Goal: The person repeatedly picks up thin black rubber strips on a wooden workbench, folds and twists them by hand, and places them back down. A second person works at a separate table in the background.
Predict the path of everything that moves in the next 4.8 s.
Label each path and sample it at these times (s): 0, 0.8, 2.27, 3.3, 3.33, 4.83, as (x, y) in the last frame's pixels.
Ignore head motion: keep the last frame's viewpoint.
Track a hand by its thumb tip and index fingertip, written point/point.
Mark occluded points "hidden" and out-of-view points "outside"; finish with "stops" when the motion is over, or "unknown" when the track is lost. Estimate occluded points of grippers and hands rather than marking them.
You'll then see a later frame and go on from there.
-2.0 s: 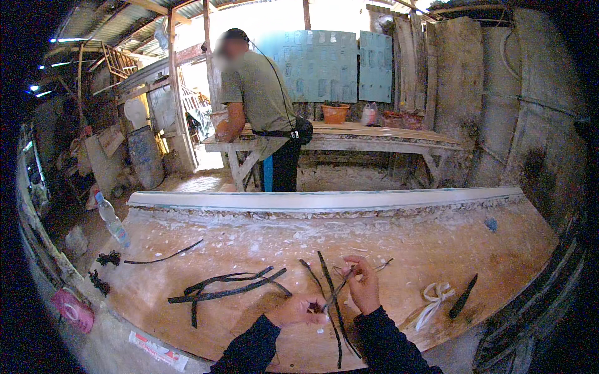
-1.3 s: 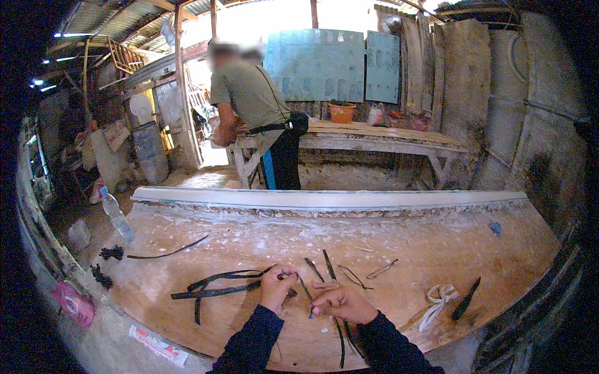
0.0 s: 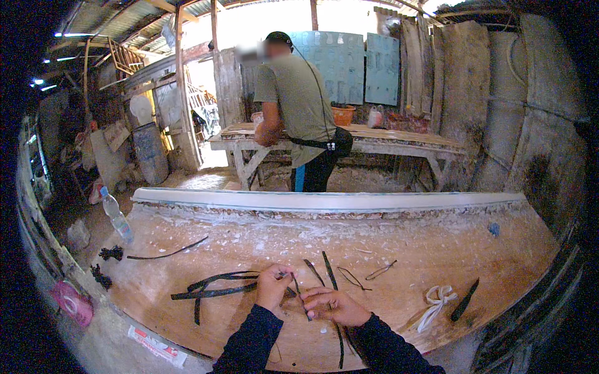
thin black rubber strip loop: (299, 290) (336, 286) (325, 277) (327, 282) (331, 284) (300, 282)
left hand: (291, 275)/(292, 273) (322, 301)/(317, 297) (313, 284)/(305, 284) (318, 295)/(319, 293) (322, 300)/(324, 297) (284, 268)/(282, 270)
right hand: (311, 318)/(306, 311) (349, 271)/(350, 265) (346, 275)/(347, 269) (338, 284)/(342, 284) (345, 280)/(348, 280) (320, 297)/(324, 297)

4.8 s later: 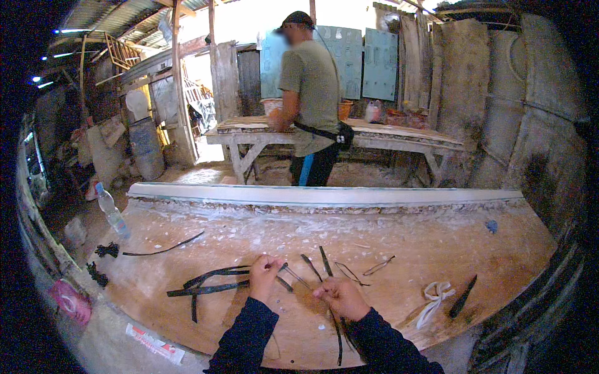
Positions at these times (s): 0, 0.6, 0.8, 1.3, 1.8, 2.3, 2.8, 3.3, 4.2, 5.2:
thin black rubber strip loop: (298, 278) (361, 254) stops
black rubber strip: (332, 316) (329, 307) (316, 294) (318, 288) (308, 281) (297, 270) (329, 257) (309, 246) (316, 256) (318, 268)
left hand: (281, 263)/(279, 265) (308, 284)/(314, 268) (306, 287)/(315, 275) (307, 285)/(314, 269) (300, 279)/(306, 273) (252, 259)/(256, 247) (287, 271)/(291, 266) (304, 275)/(306, 276) (317, 286)/(316, 280) (322, 294)/(319, 298)
right hand: (318, 293)/(321, 293) (330, 294)/(337, 289) (319, 301)/(324, 299) (323, 292)/(322, 292) (322, 292)/(318, 290) (345, 283)/(339, 287) (401, 246)/(394, 236) (363, 259)/(360, 253) (323, 285)/(323, 284) (327, 275)/(324, 270)

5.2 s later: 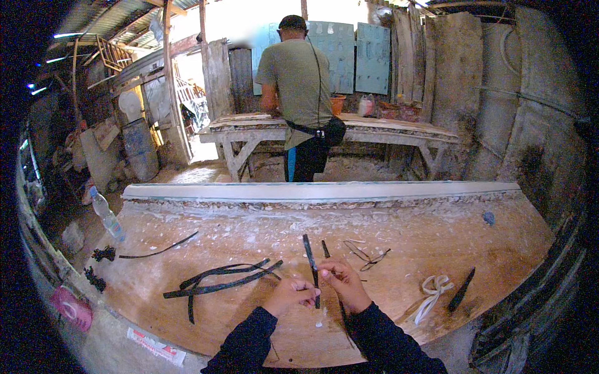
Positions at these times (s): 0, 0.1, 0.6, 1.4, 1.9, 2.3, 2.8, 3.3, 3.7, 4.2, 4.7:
black rubber strip: (313, 266) (321, 275) (313, 271) (288, 253) (286, 250) (287, 259) (304, 252) (329, 262) (328, 264) (319, 284) (318, 271)
left hand: (318, 291)/(316, 295) (322, 300)/(318, 304) (317, 290)/(316, 294) (307, 274)/(309, 279) (305, 274)/(305, 278) (310, 280)/(303, 280) (310, 281)/(304, 280) (309, 281)/(309, 279) (309, 280)/(303, 270) (313, 289)/(312, 283) (311, 286)/(308, 276)
right hand: (322, 271)/(319, 266) (329, 269)/(321, 264) (331, 268)/(333, 253) (319, 278)/(319, 276) (316, 282)/(315, 280) (314, 283)/(314, 284) (315, 283)/(319, 280) (321, 286)/(319, 283) (319, 283)/(321, 281) (320, 277)/(321, 279) (317, 285)/(314, 276)

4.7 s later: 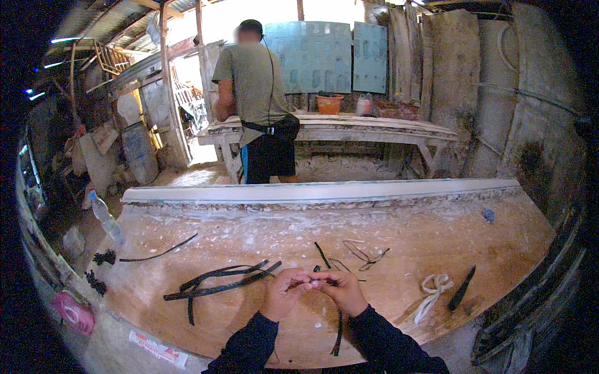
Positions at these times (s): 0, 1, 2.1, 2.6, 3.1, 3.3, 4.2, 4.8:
black rubber strip: (316, 271) (311, 282) (308, 277) (307, 281) (309, 282) (309, 282) (329, 276) (321, 281)
left hand: (310, 287)/(306, 276) (307, 279)/(308, 277) (301, 276)/(301, 277) (311, 283)/(314, 277) (301, 283)/(303, 282) (302, 282)/(303, 278) (314, 286)/(315, 274) (310, 287)/(312, 280)
right hand: (316, 285)/(313, 277) (317, 282)/(310, 280) (313, 288)/(321, 284) (316, 286)/(321, 280) (314, 294)/(319, 291) (314, 292)/(322, 291) (313, 285)/(320, 266) (309, 288)/(314, 267)

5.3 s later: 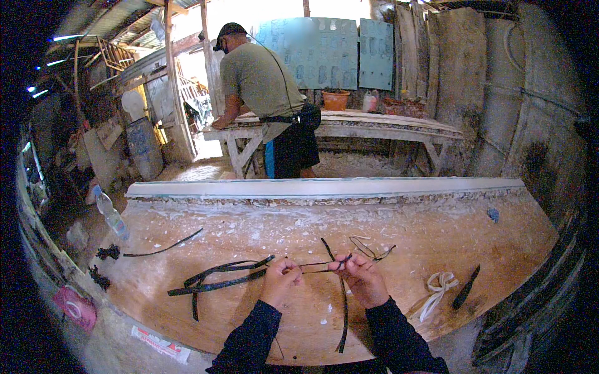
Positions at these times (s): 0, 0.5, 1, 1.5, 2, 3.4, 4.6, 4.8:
black rubber strip: (316, 267) (330, 283) (313, 266) (310, 274) (337, 276) (318, 267) (318, 270) (294, 285)
left hand: (300, 268)/(299, 269) (322, 295)/(320, 291) (295, 266)/(293, 266) (293, 268)/(293, 265) (325, 296)/(316, 293) (301, 272)/(295, 274) (301, 273)/(295, 275) (281, 261)/(280, 263)
right hand: (348, 264)/(341, 255) (338, 268)/(342, 260) (338, 272)/(338, 271) (328, 293)/(326, 287) (350, 256)/(352, 245) (341, 265)/(340, 257) (338, 268)/(337, 258) (314, 308)/(307, 302)

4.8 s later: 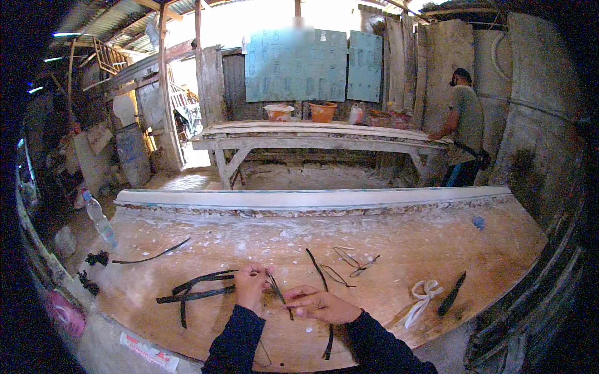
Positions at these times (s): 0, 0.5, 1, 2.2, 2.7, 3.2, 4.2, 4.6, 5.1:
black rubber strip: (279, 294) (308, 286) (309, 278) (311, 276) (281, 288) (322, 283) (287, 292) (325, 285) (319, 278)
left hand: (267, 271)/(266, 272) (298, 296)/(296, 293) (295, 285)/(287, 286) (290, 283)/(286, 283) (275, 276)/(275, 273) (312, 307)/(312, 304) (286, 280)/(285, 278) (319, 310)/(321, 309) (309, 301)/(308, 300)
right hand: (299, 316)/(292, 310) (315, 286)/(317, 284) (327, 273)/(329, 266) (324, 274)/(324, 269) (293, 309)/(289, 303) (332, 267)/(333, 263) (293, 308)/(294, 304) (334, 269)/(337, 268) (329, 269)/(330, 267)

